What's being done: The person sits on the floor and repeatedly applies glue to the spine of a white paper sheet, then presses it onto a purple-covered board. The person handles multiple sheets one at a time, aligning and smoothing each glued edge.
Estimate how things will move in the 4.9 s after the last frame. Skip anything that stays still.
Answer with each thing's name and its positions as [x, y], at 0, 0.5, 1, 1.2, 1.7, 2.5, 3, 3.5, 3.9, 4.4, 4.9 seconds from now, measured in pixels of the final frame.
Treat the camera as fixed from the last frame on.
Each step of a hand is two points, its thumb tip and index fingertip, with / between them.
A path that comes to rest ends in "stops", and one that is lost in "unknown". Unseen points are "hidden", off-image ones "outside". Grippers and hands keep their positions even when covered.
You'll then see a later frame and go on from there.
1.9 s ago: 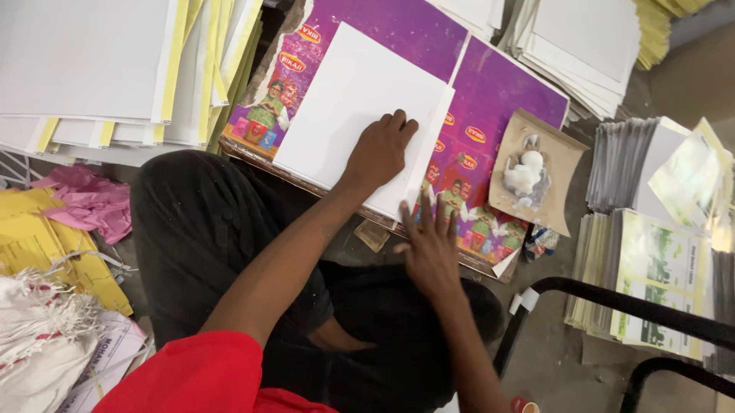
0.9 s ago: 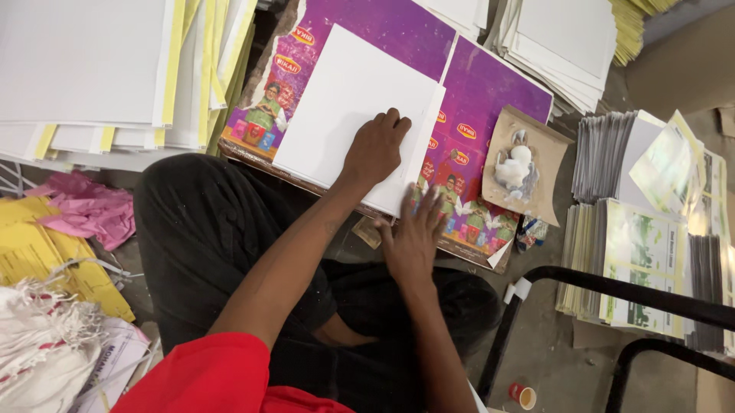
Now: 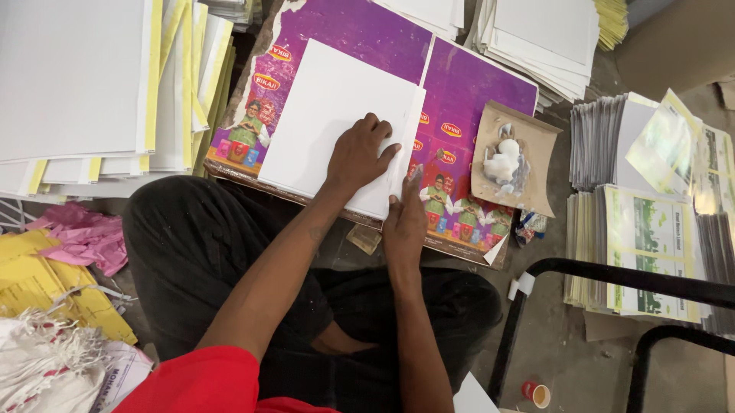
left hand: [396, 147]/[386, 137] [407, 158]/[385, 139] [399, 157]/[387, 155] [400, 161]/[386, 158] [393, 158]/[382, 150] [386, 158]/[383, 142] [388, 158]/[385, 141] [327, 130]/[283, 97] [306, 123]/[272, 97] [307, 127]/[282, 106] [307, 125]/[280, 107]
right hand: [397, 198]/[419, 171] [393, 191]/[419, 165] [398, 186]/[430, 164] [390, 183]/[418, 159] [402, 164]/[443, 135] [409, 108]/[456, 65] [378, 218]/[426, 178] [400, 216]/[458, 193] [413, 207]/[471, 190] [405, 207]/[450, 185] [399, 206]/[438, 181]

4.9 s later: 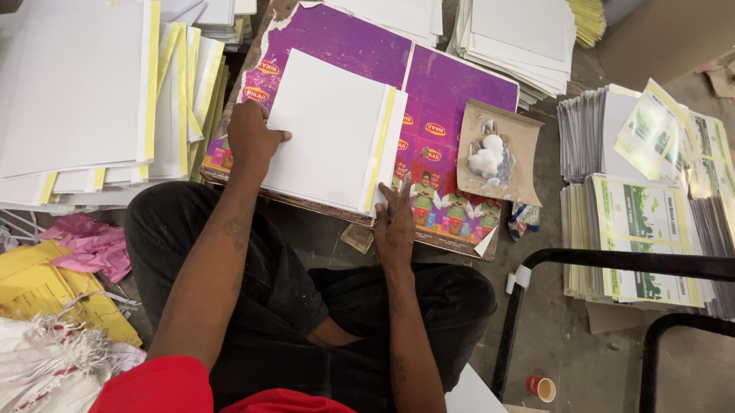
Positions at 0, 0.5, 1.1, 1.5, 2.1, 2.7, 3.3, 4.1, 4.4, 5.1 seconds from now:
white paper sheet with yellow edge strip: [330, 132] [328, 133] [332, 134] [330, 127] [228, 68] [43, 111] [36, 105] stops
left hand: [291, 135]/[265, 120] [280, 130]/[266, 120] [272, 125]/[267, 116] [267, 121]/[262, 112] [144, 53]/[137, 35] [92, 81]/[68, 45] [258, 133]/[263, 117] [260, 135]/[264, 119] [260, 134]/[265, 117] [366, 135]/[367, 127]

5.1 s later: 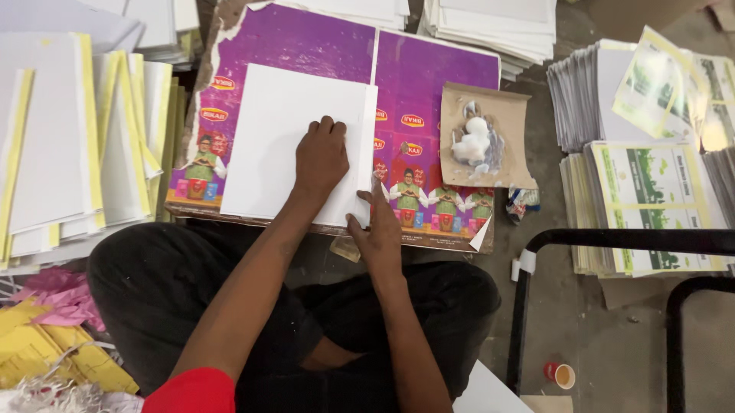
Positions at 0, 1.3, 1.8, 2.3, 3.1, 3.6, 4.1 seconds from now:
left hand: [341, 142]/[341, 133] [337, 144]/[343, 127] [336, 152]/[345, 126] [337, 150]/[345, 127] [336, 148]/[345, 128] [335, 147]/[343, 125] [368, 152]/[346, 139]
right hand: [348, 215]/[380, 174] [515, 173]/[513, 150] [405, 117]/[393, 94] [403, 116]/[377, 98] [399, 262]/[357, 237] [383, 184]/[388, 148] [368, 185]/[392, 150]

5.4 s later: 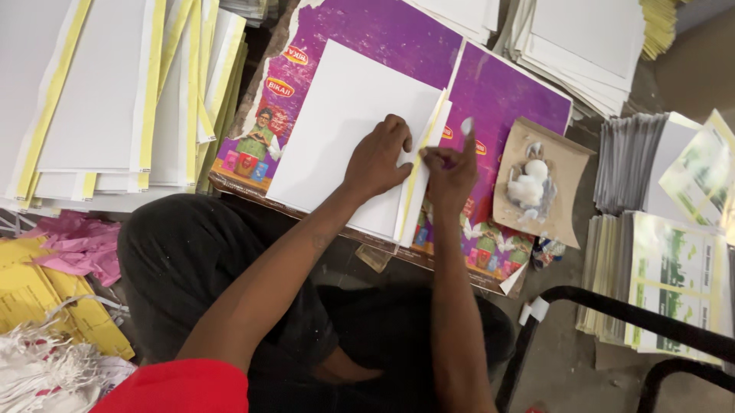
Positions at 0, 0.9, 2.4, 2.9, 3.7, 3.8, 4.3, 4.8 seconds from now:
white paper sheet with yellow edge strip: [356, 140] [355, 142] [361, 149] [365, 142] [291, 100] [218, 54] [76, 52] [84, 65]
left hand: [408, 166]/[403, 149] [407, 167]/[406, 163] [397, 150]/[405, 143] [336, 141]/[291, 97] [240, 75]/[220, 49] [124, 36]/[112, 16] [38, 53]/outside [404, 152]/[412, 143]
right hand: [425, 155]/[472, 124] [419, 186]/[440, 149] [421, 200]/[461, 170] [437, 212]/[483, 187] [433, 213]/[474, 194] [436, 211]/[472, 193] [443, 207]/[463, 179] [475, 131]/[465, 101]

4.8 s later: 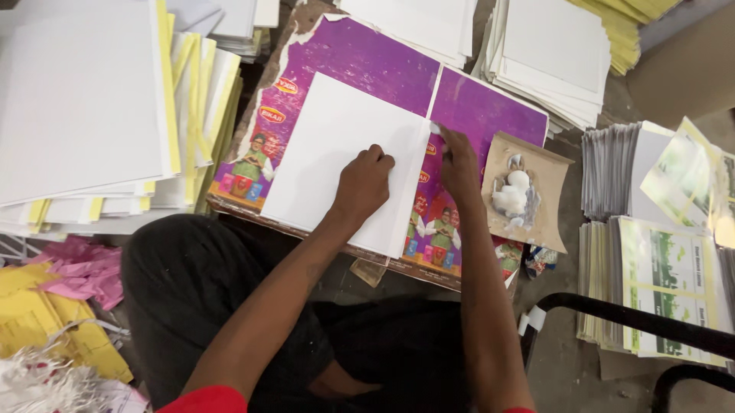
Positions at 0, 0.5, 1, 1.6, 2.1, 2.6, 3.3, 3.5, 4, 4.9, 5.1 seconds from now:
left hand: [384, 173]/[391, 164] [380, 179]/[389, 164] [376, 176]/[384, 165] [381, 173]/[385, 167] [404, 181]/[390, 175] [402, 184]/[394, 178] [398, 186]/[387, 184] [396, 187]/[385, 173] [393, 186]/[390, 171] stops
right hand: [451, 151]/[439, 124] [443, 158]/[424, 136] [412, 278]/[388, 248] [420, 206]/[439, 171] [411, 208]/[439, 180] [417, 208]/[448, 185] [406, 204]/[446, 182] [406, 188]/[449, 164] [423, 118]/[460, 86] [382, 246]/[433, 209] [385, 259]/[405, 226]

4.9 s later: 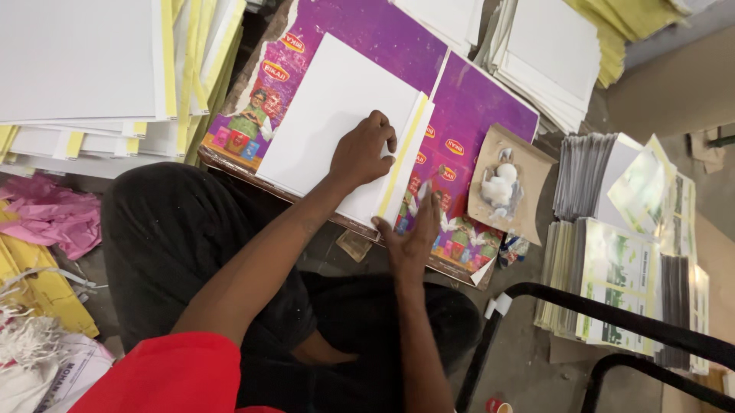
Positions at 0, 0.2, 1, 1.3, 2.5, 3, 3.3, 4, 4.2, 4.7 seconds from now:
white paper sheet with yellow edge strip: [342, 130] [343, 134] [345, 137] [348, 134] [352, 128] [348, 117] [258, 29] [81, 14] [63, 2] [63, 2]
left hand: [389, 162]/[388, 152] [387, 160]/[390, 151] [376, 145]/[382, 132] [375, 144]/[388, 133] [320, 122]/[296, 97] [312, 116]/[289, 90] [198, 17]/outside [72, 8]/outside [348, 110]/[366, 95] [394, 142]/[404, 129]
right hand: [374, 220]/[430, 187] [377, 233]/[401, 201] [436, 118]/[450, 82] [415, 177]/[449, 152] [424, 183]/[464, 164] [420, 187]/[460, 164] [423, 182]/[457, 168] [433, 187]/[466, 172] [432, 184]/[458, 169] [434, 178]/[455, 157]

